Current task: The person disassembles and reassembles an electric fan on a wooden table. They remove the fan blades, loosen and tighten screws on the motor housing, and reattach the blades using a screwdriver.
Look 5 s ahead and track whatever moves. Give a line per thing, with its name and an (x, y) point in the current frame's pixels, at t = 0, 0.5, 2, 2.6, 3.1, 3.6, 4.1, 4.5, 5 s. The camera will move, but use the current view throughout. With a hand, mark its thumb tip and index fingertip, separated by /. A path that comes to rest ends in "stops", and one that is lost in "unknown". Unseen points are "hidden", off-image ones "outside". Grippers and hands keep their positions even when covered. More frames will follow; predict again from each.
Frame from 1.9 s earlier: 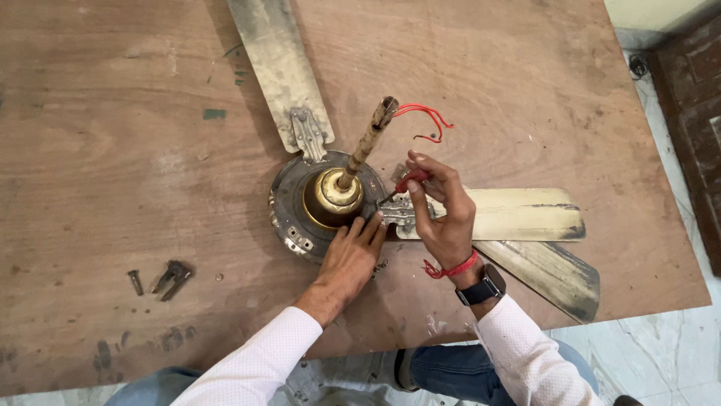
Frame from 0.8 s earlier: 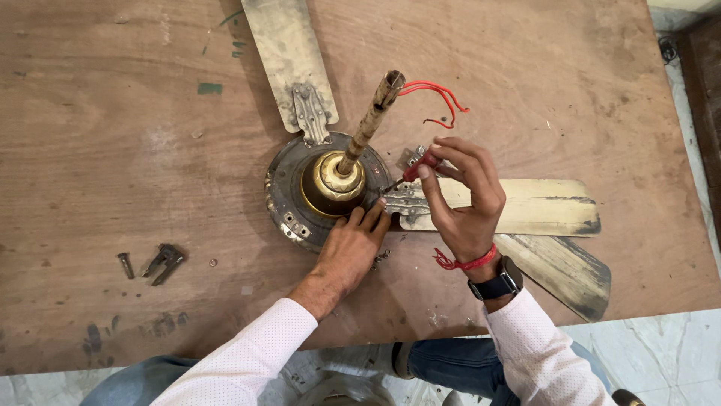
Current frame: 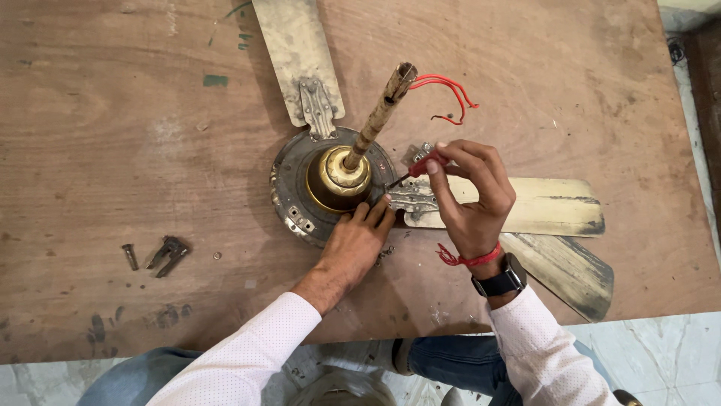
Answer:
red-handled screwdriver: (416, 170) (414, 171) (416, 167) (414, 195) (411, 196) (412, 235) (438, 195) (436, 193) (422, 201)
pair of red wires: (453, 87) (453, 87) (453, 87) (453, 87) (453, 87) (453, 87) (447, 98) (461, 124) (402, 179)
left hand: (366, 241)/(385, 209) (368, 241)/(385, 209) (365, 240)/(385, 208) (364, 239)/(382, 208) (362, 236)/(382, 208) (364, 232)/(379, 202) (355, 243)/(377, 211) (343, 232)/(352, 228) (331, 221)/(339, 211)
right hand: (434, 162)/(441, 144) (433, 168)/(439, 150) (421, 172)/(438, 145) (393, 198)/(391, 178) (404, 191)/(391, 180) (401, 247)/(404, 237) (423, 203)/(441, 191) (413, 188)/(422, 176) (406, 205)/(420, 178)

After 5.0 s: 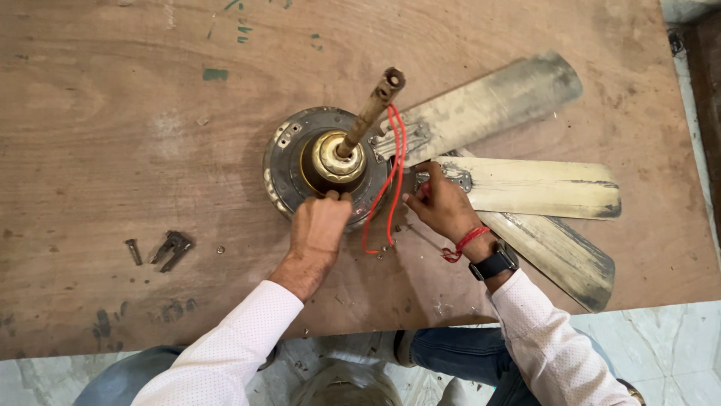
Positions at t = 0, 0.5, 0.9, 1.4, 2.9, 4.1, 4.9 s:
red-handled screwdriver: (424, 194) (411, 204) (420, 194) (414, 204) hidden (412, 202) (420, 189)
brass and brown canopy cup: (335, 160) (340, 166) (339, 165) (343, 167) (345, 156) stops
pair of red wires: (399, 169) (404, 153) (432, 124) (442, 133) (440, 128) (414, 143) (444, 116)
left hand: (332, 215)/(340, 205) (350, 228)/(368, 220) (301, 200)/(259, 187) (321, 216)/(292, 196) (327, 205)/(300, 185) (311, 193)/(293, 164) (332, 203)/(299, 184)
right hand: (408, 198)/(421, 171) (388, 205)/(400, 170) (394, 199)/(399, 191) (384, 212)/(391, 213) (410, 183)/(424, 159) (381, 208)/(391, 207) (397, 190)/(401, 176)

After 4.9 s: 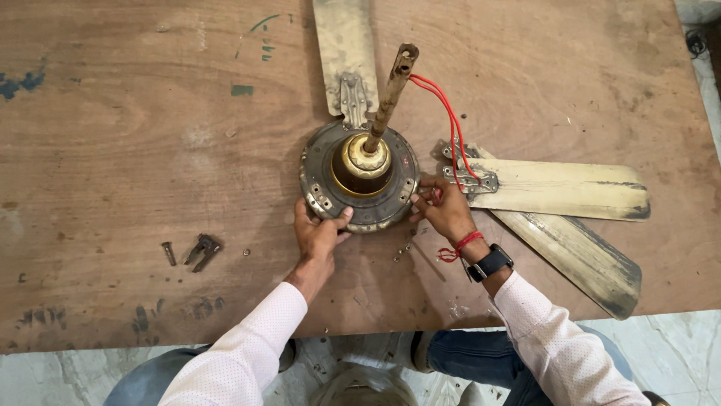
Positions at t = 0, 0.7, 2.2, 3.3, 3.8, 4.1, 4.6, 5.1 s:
red-handled screwdriver: (436, 196) (434, 197) (366, 262) (382, 262) (391, 240) (390, 240) (392, 237) (420, 231)
ceiling fan motor with downrod: (359, 176) (358, 176) (333, 169) (330, 176) (328, 178) (329, 177) (330, 175) (372, 171)
brass and brown canopy cup: (364, 162) (361, 162) (291, 174) (288, 178) (286, 178) (287, 177) (287, 176) (324, 169)
pair of red wires: (454, 124) (452, 119) (251, 222) (260, 211) (262, 210) (262, 209) (261, 207) (246, 196)
left hand: (350, 211)/(319, 194) (355, 210)/(301, 177) (300, 189)/(332, 186) (296, 195)/(323, 193) (297, 194)/(320, 190) (299, 193)/(321, 190) (301, 193)/(326, 192) (363, 181)/(351, 173)
right hand: (413, 198)/(418, 185) (412, 197)/(410, 189) (352, 249)/(340, 207) (352, 250)/(356, 230) (358, 239)/(371, 217) (357, 239)/(370, 215) (351, 247)/(371, 197) (383, 226)/(411, 170)

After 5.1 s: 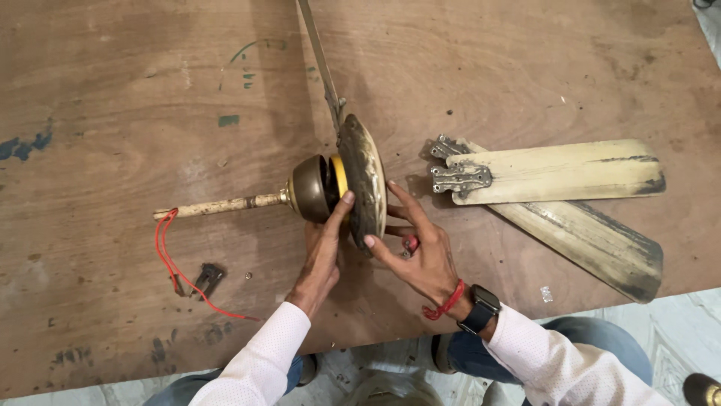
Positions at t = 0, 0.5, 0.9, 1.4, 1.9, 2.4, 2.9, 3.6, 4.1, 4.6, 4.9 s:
red-handled screwdriver: (411, 244) (417, 257) (424, 264) (427, 215) (413, 201) (410, 198) (405, 194) (393, 195) (401, 194) stops
ceiling fan motor with downrod: (358, 186) (359, 205) (356, 207) (353, 209) (357, 210) (358, 210) (358, 206) (354, 206) (356, 205) stops
brass and brown canopy cup: (310, 189) (346, 191) (357, 190) (362, 191) (363, 192) (364, 191) stops
pair of red wires: (176, 270) (336, 177) (394, 149) (425, 151) (440, 146) stops
left hand: (350, 198)/(343, 186) (380, 212)/(331, 185) (383, 217)/(323, 191) (384, 223)/(321, 182) (363, 223)/(340, 172) (353, 224)/(338, 174) (370, 236)/(340, 175) stops
right hand: (372, 242)/(397, 181) (392, 245)/(398, 216) (392, 245)/(394, 228) (398, 231)/(425, 232) (377, 222)/(382, 163) (376, 222)/(379, 164) (364, 221)/(380, 163) (353, 219)/(362, 160) (362, 225)/(371, 154) (360, 220)/(383, 162) (363, 220)/(379, 160)

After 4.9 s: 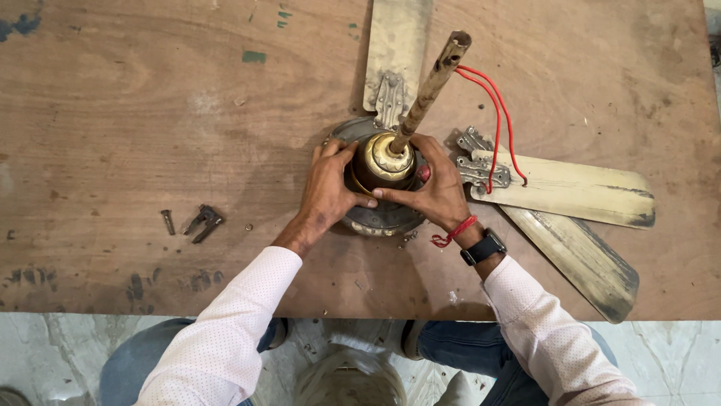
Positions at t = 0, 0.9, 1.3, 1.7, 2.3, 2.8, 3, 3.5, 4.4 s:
red-handled screwdriver: (425, 174) (451, 163) (477, 156) (497, 159) (540, 144) (541, 144) (538, 142) (534, 145) (504, 137)
ceiling fan motor with downrod: (379, 178) (388, 192) (388, 192) (388, 192) (381, 190) (381, 187) (381, 188) (386, 193) (388, 187)
brass and brown canopy cup: (384, 162) (400, 136) (419, 114) (419, 117) (411, 119) (413, 117) (413, 119) (408, 117) (397, 141)
pair of red wires: (502, 115) (502, 115) (502, 115) (502, 115) (529, 132) (533, 129) (531, 129) (514, 141) (464, 139)
left hand: (373, 211)/(357, 143) (397, 188)/(376, 121) (402, 144)/(391, 89) (412, 159)/(410, 106) (413, 151)/(408, 100) (413, 149)/(410, 99) (415, 152)/(411, 100) (403, 154)/(407, 98) (409, 186)/(395, 103)
right hand: (378, 196)/(405, 139) (390, 177)/(429, 105) (415, 163)/(466, 83) (440, 144)/(477, 78) (492, 106)/(497, 96) (488, 103)/(495, 96) (482, 104)/(490, 96) (479, 110)/(485, 97) (452, 128)/(465, 93)

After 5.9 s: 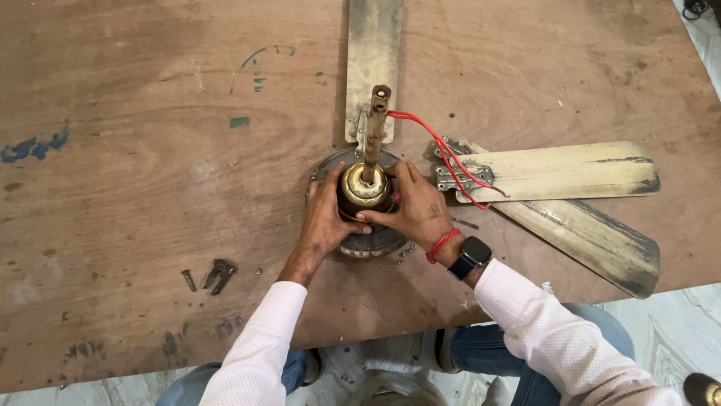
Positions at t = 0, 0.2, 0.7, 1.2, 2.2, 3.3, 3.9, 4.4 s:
red-handled screwdriver: (395, 197) (398, 199) (428, 199) (428, 219) (396, 248) (441, 260) (435, 165) (422, 166)
ceiling fan motor with downrod: (362, 205) (361, 206) (360, 203) (355, 205) (340, 203) (342, 202) (343, 199) (342, 196)
brass and brown canopy cup: (365, 191) (365, 192) (366, 190) (363, 193) (347, 193) (350, 192) stops
pair of red wires: (443, 151) (443, 151) (443, 151) (424, 149) (381, 180) (391, 178) (391, 167) (391, 167)
left hand: (369, 236)/(341, 162) (373, 237)/(351, 158) (377, 172)/(372, 161) (364, 160)/(361, 157) (341, 169)/(343, 167) (351, 179)/(345, 172) (388, 231)/(322, 178) (389, 231)/(326, 177)
right hand: (362, 218)/(391, 174) (366, 223)/(389, 176) (419, 206)/(434, 209) (400, 226)/(403, 228) (367, 242)/(374, 252) (406, 224)/(402, 230) (430, 153)/(446, 139) (409, 161)/(427, 142)

